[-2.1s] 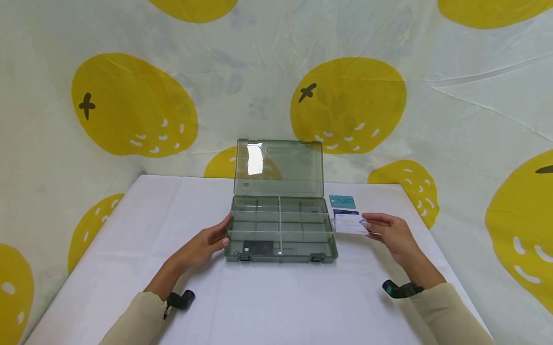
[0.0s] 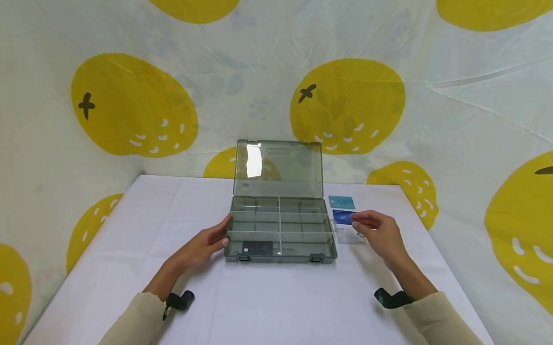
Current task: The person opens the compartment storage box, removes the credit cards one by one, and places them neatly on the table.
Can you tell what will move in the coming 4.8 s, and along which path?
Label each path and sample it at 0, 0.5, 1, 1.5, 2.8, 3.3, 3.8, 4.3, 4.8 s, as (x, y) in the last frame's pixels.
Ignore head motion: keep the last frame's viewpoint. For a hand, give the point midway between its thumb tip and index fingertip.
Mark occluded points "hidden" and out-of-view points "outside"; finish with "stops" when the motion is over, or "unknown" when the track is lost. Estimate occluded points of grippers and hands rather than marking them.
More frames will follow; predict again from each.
black credit card: (257, 248) (257, 248) (257, 248) (257, 248) (245, 248) (244, 246) (244, 244) (245, 243) (252, 238)
right hand: (359, 220) (322, 227) (283, 237) (255, 241) (246, 240) (251, 236) (250, 233) (250, 240) (267, 235)

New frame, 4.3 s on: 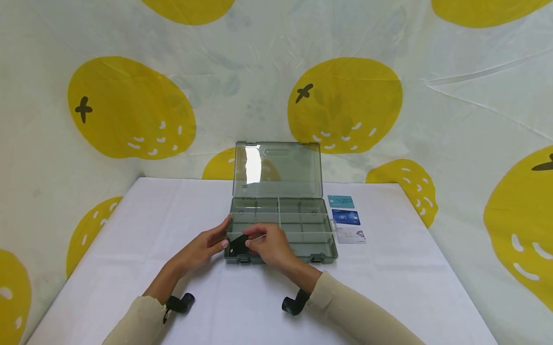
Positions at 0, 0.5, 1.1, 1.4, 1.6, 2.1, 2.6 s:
black credit card: (244, 244) (251, 239) (293, 237) (318, 236) (332, 235) (356, 243) (358, 256)
right hand: (249, 240) (266, 235) (314, 232) (338, 231) (352, 231) (373, 240) (377, 252)

